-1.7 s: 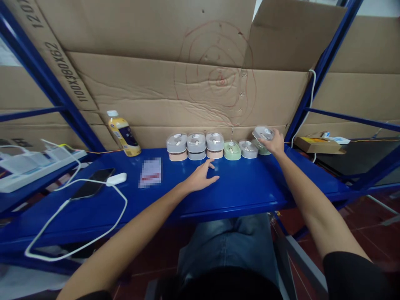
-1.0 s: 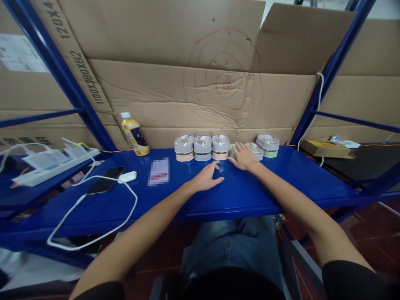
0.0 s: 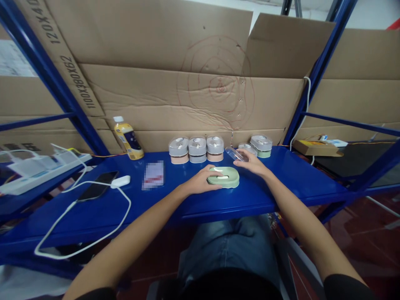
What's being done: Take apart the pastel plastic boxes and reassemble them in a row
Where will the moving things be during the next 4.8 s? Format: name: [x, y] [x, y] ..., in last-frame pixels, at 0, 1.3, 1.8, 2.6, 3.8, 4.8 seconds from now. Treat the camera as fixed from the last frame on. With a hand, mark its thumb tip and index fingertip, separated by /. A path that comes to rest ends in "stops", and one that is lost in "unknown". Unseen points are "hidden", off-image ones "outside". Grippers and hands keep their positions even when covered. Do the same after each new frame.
green plastic box: [224, 177] [224, 175] [242, 174] [230, 151] stops
gray plastic box: [215, 145] [215, 145] [215, 145] [215, 145] [219, 171] [212, 155]
clear plastic lid: [236, 155] [224, 171] [242, 171] hidden hidden hidden
clear plastic lid: hidden hidden hidden hidden [219, 168] [238, 149]
left hand: [222, 188]/[224, 175] [223, 189]/[219, 160] [217, 177]/[215, 162] [218, 177]/[216, 163] [218, 183]/[213, 160] [210, 163]/[210, 156]
right hand: [233, 163]/[233, 150] [225, 186]/[216, 166] [245, 187]/[249, 167] [231, 160]/[232, 158] [229, 180]/[220, 161] [235, 151]/[237, 146]

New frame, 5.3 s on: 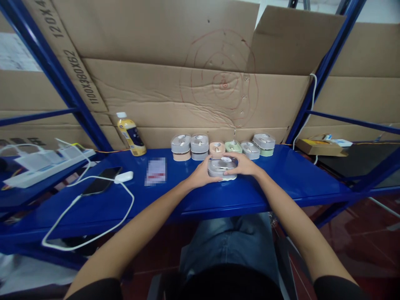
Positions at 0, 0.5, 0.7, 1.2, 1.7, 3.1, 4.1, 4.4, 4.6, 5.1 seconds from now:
gray plastic box: [222, 168] [222, 170] [221, 169] [221, 170] [223, 172] [250, 142] stops
peach plastic box: [217, 148] [217, 148] [217, 148] [217, 148] [217, 148] [213, 151] [220, 172] [214, 152] [219, 159] [221, 168]
clear plastic lid: hidden hidden hidden hidden hidden hidden [237, 150] [239, 147] [245, 147] [222, 165]
left hand: [223, 180]/[216, 155] [223, 183]/[218, 158] [221, 183]/[218, 159] [221, 184]/[216, 155] [221, 185]/[219, 161] [211, 165]/[210, 158] [222, 181]/[223, 173] [213, 161]/[214, 156] [217, 168]/[218, 160] [223, 183]/[213, 153]
right hand: [225, 174]/[222, 155] [221, 179]/[216, 159] [222, 182]/[219, 159] [222, 180]/[220, 161] [228, 185]/[224, 163] [213, 162]/[215, 150] [232, 155]/[235, 147] [235, 150]/[238, 144] [238, 148]/[240, 141] [223, 181]/[217, 159]

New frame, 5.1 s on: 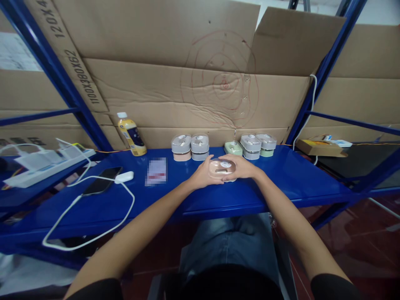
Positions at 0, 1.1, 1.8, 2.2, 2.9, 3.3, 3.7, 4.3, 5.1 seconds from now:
peach plastic box: [222, 168] [219, 168] [213, 150] [217, 150] stops
gray plastic box: [200, 143] [200, 143] [200, 143] [198, 141] [220, 163] [221, 170] [222, 171] [219, 159] [221, 168]
clear plastic lid: hidden hidden hidden hidden [220, 160] [221, 168] [239, 149] [238, 150] [221, 166]
left hand: [224, 183]/[213, 154] [217, 178]/[213, 154] [200, 162]/[203, 161] [198, 164]/[201, 162] [215, 166]/[210, 153] [221, 183]/[218, 161] [220, 180]/[221, 168] [214, 166]/[216, 160] [220, 181]/[217, 159]
right hand: [223, 181]/[218, 159] [221, 184]/[217, 161] [207, 150]/[212, 146] [192, 148]/[205, 138] [230, 170]/[222, 155] [224, 182]/[217, 160] [235, 155]/[235, 147] [235, 157]/[234, 146] [221, 179]/[215, 160]

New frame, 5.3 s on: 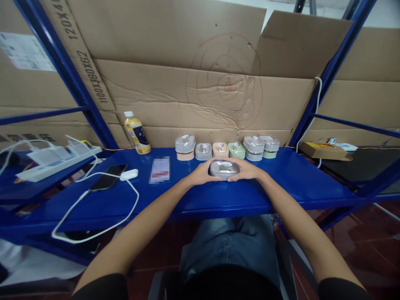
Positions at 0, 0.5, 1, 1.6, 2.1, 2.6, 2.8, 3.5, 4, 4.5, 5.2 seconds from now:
gray plastic box: [224, 169] [234, 143] [235, 141] [238, 142] stops
gray plastic box: [204, 152] [204, 152] [203, 150] [204, 157] [222, 168] [223, 171] [226, 170] [225, 168] [226, 168] [227, 169] [225, 161]
clear plastic lid: hidden hidden hidden hidden [221, 165] [228, 158] [241, 147] [237, 155] [226, 164] [227, 166] [225, 157]
left hand: [221, 180]/[220, 159] [212, 163]/[210, 151] [210, 164]/[210, 151] [209, 166]/[203, 157] [223, 176]/[219, 165] [221, 181]/[221, 158] [223, 177]/[225, 171] [224, 176]/[223, 159] [225, 180]/[218, 151] [225, 183]/[226, 154] [210, 165]/[210, 153]
right hand: [228, 181]/[221, 160] [230, 148]/[240, 140] [228, 146]/[243, 137] [226, 154]/[227, 152] [221, 178]/[217, 156] [228, 165]/[228, 153] [239, 150]/[239, 147] [232, 166]/[232, 147] [227, 178]/[220, 157] [227, 182]/[219, 160] [224, 170]/[226, 152]

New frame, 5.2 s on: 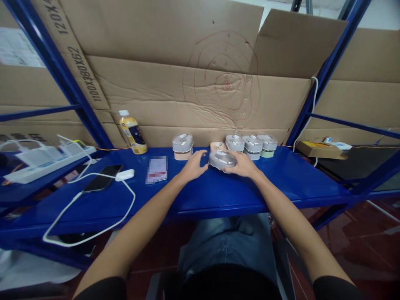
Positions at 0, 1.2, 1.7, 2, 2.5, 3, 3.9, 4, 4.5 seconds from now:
gray plastic box: [223, 160] [215, 142] [220, 142] stops
gray plastic box: [182, 142] [185, 142] [201, 141] [219, 167] [219, 171] [211, 146] [222, 169] [220, 169] [216, 170]
clear plastic lid: hidden hidden hidden [218, 165] [229, 155] [239, 145] [223, 164] [220, 167] [216, 167]
left hand: [208, 164]/[208, 152] [194, 146]/[178, 138] [202, 152]/[193, 134] [218, 180]/[219, 157] [219, 180]/[220, 161] [206, 154]/[208, 150] [222, 182]/[216, 154] [222, 183]/[216, 155] [214, 182]/[215, 165]
right hand: [222, 170]/[224, 151] [209, 149]/[216, 143] [224, 155]/[227, 146] [219, 182]/[214, 154] [225, 163]/[226, 149] [236, 148]/[233, 143] [220, 177]/[215, 157] [218, 180]/[213, 160] [219, 178]/[217, 155]

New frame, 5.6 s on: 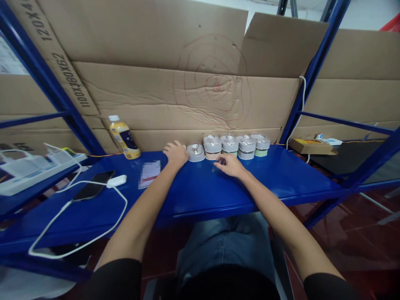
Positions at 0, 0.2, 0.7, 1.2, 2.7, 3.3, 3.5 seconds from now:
peach plastic box: [179, 151] [180, 150] [208, 149] [219, 170] stops
clear plastic lid: hidden hidden [207, 146] [220, 166] [226, 159] [222, 166] [220, 168]
left hand: [185, 150]/[176, 143] [186, 154]/[172, 148] [209, 160]/[201, 143] [220, 184]/[219, 156] [221, 180]/[215, 160] [220, 184]/[220, 158] [221, 184]/[220, 160]
right hand: [215, 164]/[217, 163] [215, 164]/[216, 163] [214, 165]/[217, 147] [220, 181]/[213, 161] [228, 170]/[221, 155] [224, 179]/[216, 162] [223, 180]/[215, 162]

